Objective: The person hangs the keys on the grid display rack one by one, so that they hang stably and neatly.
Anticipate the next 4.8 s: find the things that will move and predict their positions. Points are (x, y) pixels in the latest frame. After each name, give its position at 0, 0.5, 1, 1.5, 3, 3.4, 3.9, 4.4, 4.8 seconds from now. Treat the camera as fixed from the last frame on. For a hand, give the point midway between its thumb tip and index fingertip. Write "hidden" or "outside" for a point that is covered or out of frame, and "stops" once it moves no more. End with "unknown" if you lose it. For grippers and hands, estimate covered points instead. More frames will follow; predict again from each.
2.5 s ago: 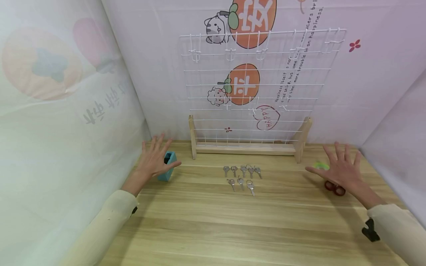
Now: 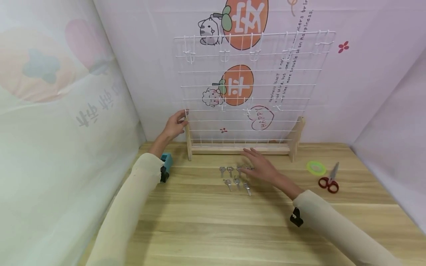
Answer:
silver key on a small ring: (222, 171) (222, 171) (223, 170) (222, 170) (213, 153) (205, 127) (194, 85) (186, 65) (187, 67)
right hand: (244, 161) (232, 166) (226, 170) (226, 171) (217, 146) (210, 119) (198, 76) (190, 52) (195, 59)

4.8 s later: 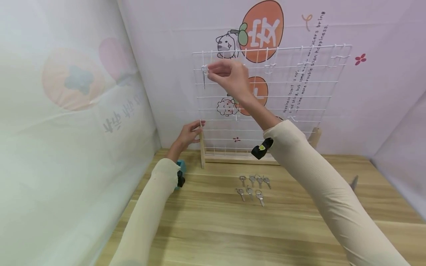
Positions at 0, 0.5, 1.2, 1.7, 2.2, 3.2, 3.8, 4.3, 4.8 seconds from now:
silver key on a small ring: (242, 180) (242, 180) (242, 180) (242, 180) (242, 180) (243, 180) (245, 171) (245, 148) (245, 111)
right hand: (213, 72) (230, 97) (247, 144) (253, 167) (251, 178) (249, 177) (249, 165) (249, 141) (249, 101)

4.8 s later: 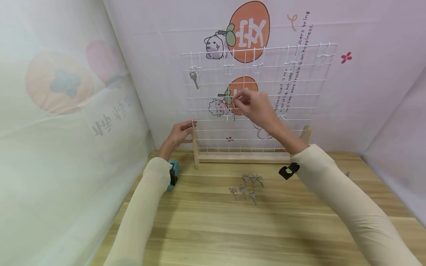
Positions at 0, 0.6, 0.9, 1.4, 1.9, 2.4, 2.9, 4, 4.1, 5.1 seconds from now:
silver key on a small ring: (234, 111) (231, 74) stops
right hand: (238, 102) (236, 63) (236, 64) (243, 73) (251, 95) (256, 121) (257, 146) (250, 171) (249, 173) (248, 175)

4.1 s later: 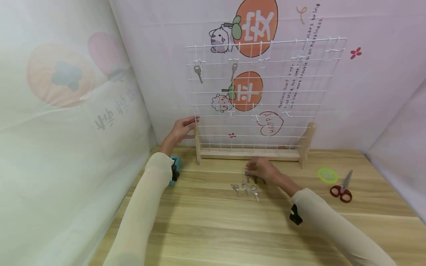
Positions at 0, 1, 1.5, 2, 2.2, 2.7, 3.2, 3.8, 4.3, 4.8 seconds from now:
silver key on a small ring: (247, 176) (248, 177) (246, 168) (254, 143) (258, 133) (257, 124) (262, 101) (271, 69) (273, 69) (268, 70)
right hand: (251, 170) (251, 172) (250, 163) (258, 138) (261, 129) (263, 116) (269, 91) (279, 56) (280, 56) (273, 61)

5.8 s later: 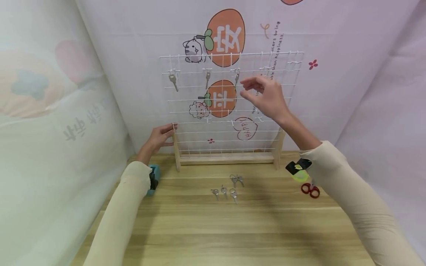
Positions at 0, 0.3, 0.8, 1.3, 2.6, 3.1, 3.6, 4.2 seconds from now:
silver key on a small ring: (234, 181) (234, 181) (234, 181) (234, 181) (234, 180) (234, 182) (233, 182) (233, 171)
right hand: (246, 88) (246, 108) (242, 138) (238, 156) (236, 175) (236, 177) (235, 177) (238, 165)

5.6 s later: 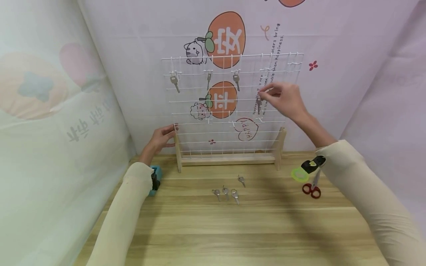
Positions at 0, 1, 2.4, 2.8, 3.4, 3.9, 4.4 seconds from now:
silver key on a small ring: (258, 103) (273, 78) (266, 80) stops
right hand: (265, 93) (280, 66) (270, 109) (263, 126) (252, 152) (246, 170) (244, 176)

